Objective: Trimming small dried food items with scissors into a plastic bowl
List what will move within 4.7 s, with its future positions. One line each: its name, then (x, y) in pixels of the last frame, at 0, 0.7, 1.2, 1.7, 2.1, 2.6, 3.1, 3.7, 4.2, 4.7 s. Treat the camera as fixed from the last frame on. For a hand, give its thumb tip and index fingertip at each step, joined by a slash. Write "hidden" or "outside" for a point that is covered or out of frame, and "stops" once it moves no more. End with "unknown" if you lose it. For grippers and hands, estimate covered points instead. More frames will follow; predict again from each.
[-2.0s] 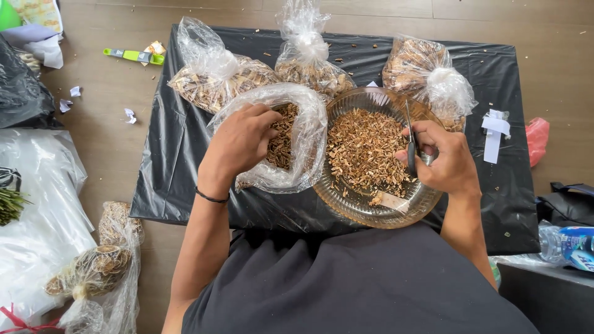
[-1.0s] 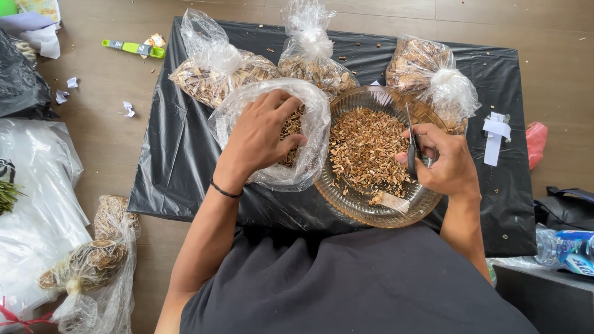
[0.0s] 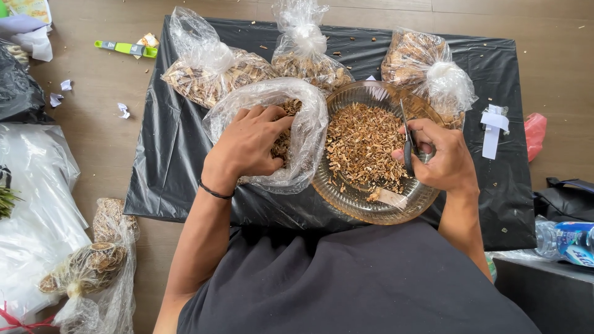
left hand: (280, 163)/(291, 131) (264, 136)/(270, 117) (277, 160)/(279, 144) (261, 133)/(272, 133) (268, 136)/(272, 130) (271, 126)/(274, 118) (268, 125)/(276, 122) (276, 124)/(279, 122) (270, 117)/(281, 111) (271, 119)/(280, 115)

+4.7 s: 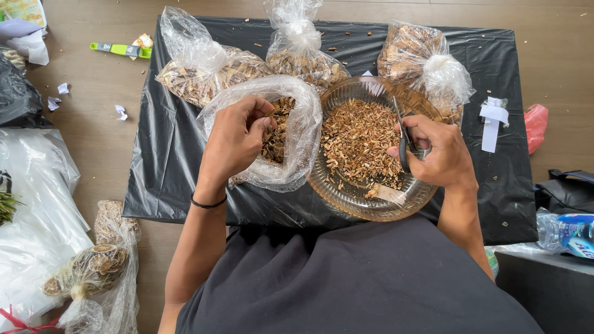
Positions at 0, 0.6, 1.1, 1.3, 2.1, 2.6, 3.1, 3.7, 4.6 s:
black-handled scissors: (402, 134) (403, 133) (405, 135) (391, 156) (384, 165) (386, 165) (385, 165) (384, 164) (389, 166)
pinch of small dried brown stems: (273, 115) (270, 114) (358, 145) (372, 144) (369, 146) stops
left hand: (265, 118)/(274, 114) (264, 118)/(270, 117) (347, 145)/(363, 142) (369, 148)/(378, 141) (364, 147)/(371, 145) (362, 151)/(364, 150) (361, 153)/(366, 152) (357, 153)/(362, 153) (355, 151)/(362, 152)
right hand: (393, 150)/(396, 131) (393, 149)/(398, 130) (392, 152)/(398, 132) (378, 172)/(378, 150) (379, 182)/(380, 167) stops

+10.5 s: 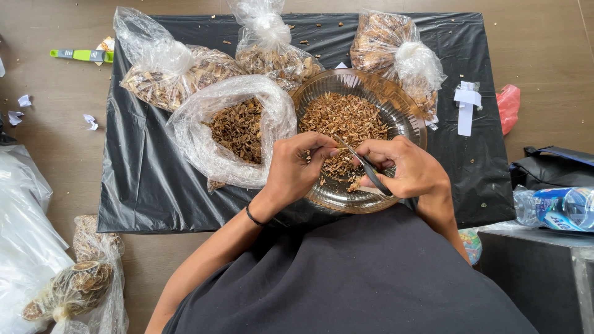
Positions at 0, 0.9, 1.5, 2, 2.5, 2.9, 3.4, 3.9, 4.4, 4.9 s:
left hand: (335, 143)/(340, 147) (338, 150)/(342, 154) (337, 149)/(340, 158) (335, 149)/(339, 156) (336, 148)/(342, 156) (336, 147)/(340, 156) (338, 151)/(341, 160) (335, 149)/(340, 155) (337, 149)/(340, 157) (339, 153)/(341, 161)

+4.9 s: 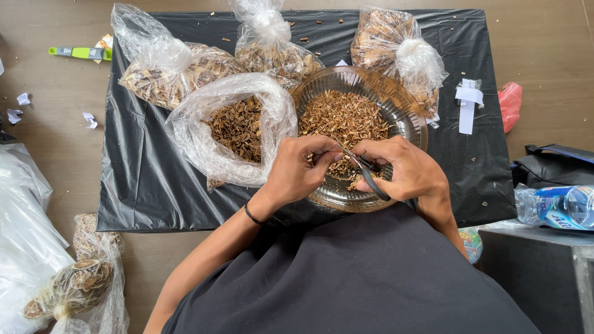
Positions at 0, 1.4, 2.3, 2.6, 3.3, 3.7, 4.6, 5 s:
black-handled scissors: (359, 161) (359, 159) (361, 159) (361, 159) (357, 157) (354, 155) (351, 148) (350, 147)
pinch of small dried brown stems: (343, 151) (341, 146) (336, 141) (334, 139) (332, 137) stops
left hand: (340, 151)/(341, 160) (337, 148)/(340, 156) (334, 142)/(337, 146) (331, 140)/(333, 143) (332, 136)/(332, 147) (328, 135)/(333, 144) (329, 137)/(332, 144) (330, 137)/(334, 149)
right hand: (356, 184)/(352, 162) (357, 179)/(354, 162) (357, 175)/(354, 161) (356, 175)/(353, 161) (354, 173)/(347, 157) (348, 175)/(340, 154) (353, 165)/(334, 143) (360, 167)/(338, 145)

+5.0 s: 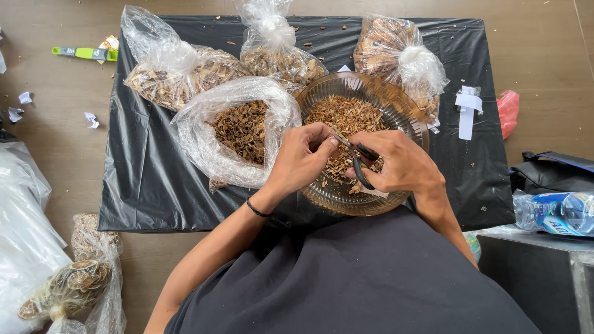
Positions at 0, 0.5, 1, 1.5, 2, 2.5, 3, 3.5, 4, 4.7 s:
black-handled scissors: (354, 149) (354, 149) (356, 152) (367, 140) (382, 126) (380, 130) stops
left hand: (335, 139)/(339, 152) (336, 137)/(340, 149) (338, 139)/(341, 152) (337, 148)/(340, 156) (332, 145)/(342, 144) (208, 122)/(244, 101) (221, 121)/(248, 106) (247, 132)/(261, 128) (225, 163)/(226, 139) (223, 162)/(217, 127)
right hand: (363, 170)/(342, 148) (367, 169)/(343, 145) (360, 169)/(345, 152) (357, 155)/(359, 139) (369, 145)/(373, 124) (368, 147)/(372, 127) stops

